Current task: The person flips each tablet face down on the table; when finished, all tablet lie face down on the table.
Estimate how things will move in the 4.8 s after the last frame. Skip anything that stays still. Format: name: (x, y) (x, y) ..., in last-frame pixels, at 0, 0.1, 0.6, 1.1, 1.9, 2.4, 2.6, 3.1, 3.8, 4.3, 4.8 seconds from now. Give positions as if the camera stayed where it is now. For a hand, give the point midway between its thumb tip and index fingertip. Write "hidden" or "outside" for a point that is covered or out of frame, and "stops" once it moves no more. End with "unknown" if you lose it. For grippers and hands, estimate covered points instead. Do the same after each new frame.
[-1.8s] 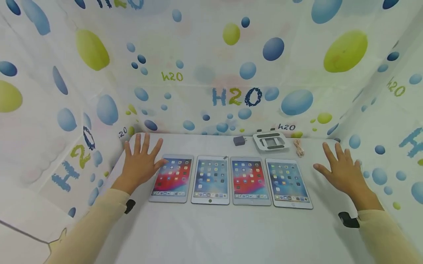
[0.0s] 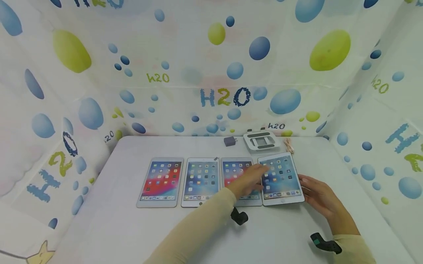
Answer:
white and gold tablet: (280, 178) (279, 176) (273, 173) (270, 174) (269, 168) (275, 166) (277, 168) (280, 176) (281, 179) stops
left hand: (262, 167) (262, 166) (268, 162) (268, 160) (262, 160) (261, 155) (262, 159) (262, 172) (263, 173) (260, 174) (222, 166)
right hand: (294, 177) (290, 176) (278, 177) (271, 177) (265, 179) (279, 181) (280, 183) (288, 187) (289, 191) (290, 190) (272, 178)

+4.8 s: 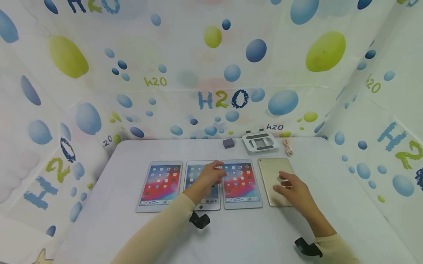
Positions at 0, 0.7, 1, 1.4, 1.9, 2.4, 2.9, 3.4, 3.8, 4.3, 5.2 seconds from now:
white and gold tablet: (241, 183) (241, 183) (241, 182) (238, 178) (234, 176) (230, 171) (234, 172) (237, 174) (240, 178) stops
left hand: (221, 168) (223, 174) (225, 173) (229, 166) (231, 159) (227, 163) (219, 160) (220, 165) (221, 174) (219, 170) (223, 170)
right hand: (271, 179) (253, 182) (252, 182) (244, 180) (233, 178) (226, 181) (234, 180) (246, 177) (250, 178) stops

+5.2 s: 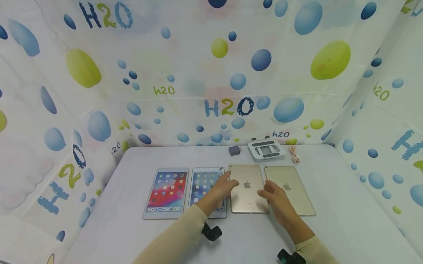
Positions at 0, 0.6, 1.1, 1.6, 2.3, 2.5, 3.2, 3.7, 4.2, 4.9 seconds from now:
white and gold tablet: (208, 191) (208, 191) (208, 191) (208, 191) (206, 189) (204, 186) (200, 186) (197, 187) (198, 184) (204, 181)
left hand: (229, 177) (222, 175) (191, 174) (190, 180) (194, 178) (198, 174) (201, 173) (198, 167) (197, 167) (188, 164)
right hand: (257, 186) (254, 185) (232, 186) (223, 185) (219, 183) (211, 185) (200, 187) (194, 187) (192, 189) (203, 190)

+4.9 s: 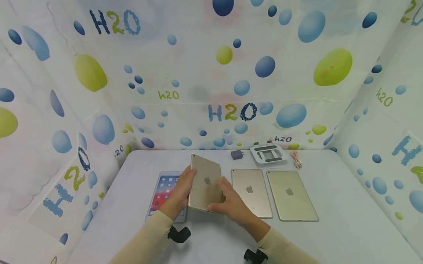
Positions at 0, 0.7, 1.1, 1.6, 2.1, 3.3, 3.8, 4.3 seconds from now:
white and gold tablet: (207, 183) (210, 186) (209, 190) stops
white and gold tablet: (169, 197) (169, 197) (169, 197) (169, 197) (169, 197) (169, 195) (168, 192) (164, 189)
left hand: (191, 166) (192, 174) (189, 179) (191, 179) (186, 176) (153, 181) (164, 177) (167, 172)
right hand: (206, 192) (213, 194) (212, 197) (215, 193) (215, 191) (175, 195) (174, 193) (163, 192)

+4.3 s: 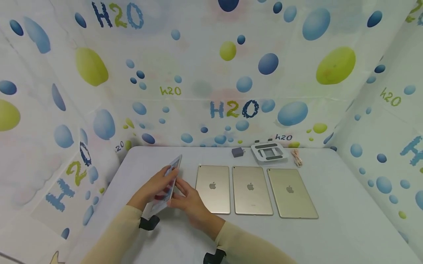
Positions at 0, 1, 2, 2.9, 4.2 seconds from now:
left hand: (169, 169) (165, 164) (153, 164) (155, 173) (156, 174)
right hand: (166, 189) (159, 186) (175, 186) stops

